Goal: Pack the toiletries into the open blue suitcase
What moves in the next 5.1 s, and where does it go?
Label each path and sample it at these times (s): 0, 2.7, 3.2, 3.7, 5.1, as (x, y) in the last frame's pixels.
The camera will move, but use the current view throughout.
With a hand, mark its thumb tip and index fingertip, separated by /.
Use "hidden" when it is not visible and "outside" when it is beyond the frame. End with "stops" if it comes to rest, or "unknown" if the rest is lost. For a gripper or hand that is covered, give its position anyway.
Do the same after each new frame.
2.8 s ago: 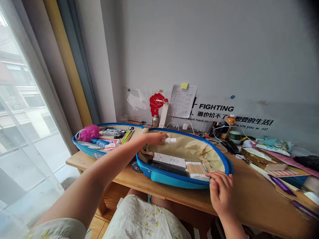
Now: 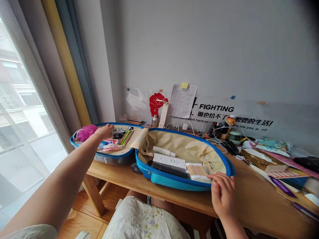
small pale pink box: (109, 146) (109, 146) hidden hidden (142, 133)

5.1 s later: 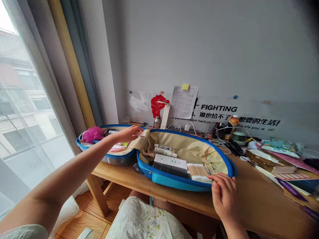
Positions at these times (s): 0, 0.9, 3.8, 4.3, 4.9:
small pale pink box: (143, 133) (165, 142) stops
blue bottle: (101, 144) (101, 144) (107, 142) (110, 134) (167, 136)
left hand: (136, 136)/(142, 132) (160, 144)/(163, 143) (112, 137)/(108, 131) (116, 138)/(113, 137) (168, 145)/(165, 139)

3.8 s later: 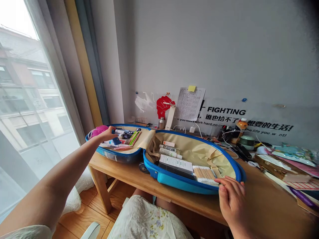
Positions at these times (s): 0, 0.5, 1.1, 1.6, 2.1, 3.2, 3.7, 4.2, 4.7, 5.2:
blue bottle: (114, 141) (117, 133) (173, 137) (196, 152) (197, 161) stops
left hand: (118, 136)/(115, 130) (123, 137)/(119, 136) (174, 146)/(171, 140) (190, 158)/(191, 150) (192, 162)/(194, 157) (185, 142)/(189, 140) (114, 141)/(113, 140) (118, 143)/(120, 139) (117, 143)/(123, 139) (115, 143)/(120, 139)

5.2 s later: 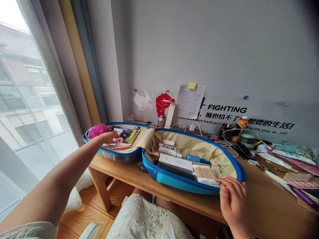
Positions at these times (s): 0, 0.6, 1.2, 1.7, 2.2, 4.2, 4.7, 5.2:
toothpaste tube: (117, 140) (116, 140) (123, 127) (192, 136) (200, 148) (197, 154) stops
left hand: (114, 142)/(118, 138) (112, 143)/(115, 139) (124, 130)/(123, 129) (186, 139)/(186, 136) (196, 149)/(197, 146) (125, 140)/(124, 137) unknown

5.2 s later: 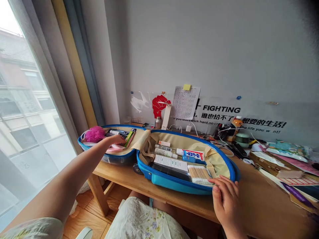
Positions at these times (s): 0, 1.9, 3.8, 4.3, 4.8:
tiny cosmetic bottle: hidden (167, 144) (180, 151) hidden hidden
left hand: (127, 141)/(126, 140) (170, 136)/(166, 139) (182, 152)/(179, 153) (178, 160)/(176, 158) unknown

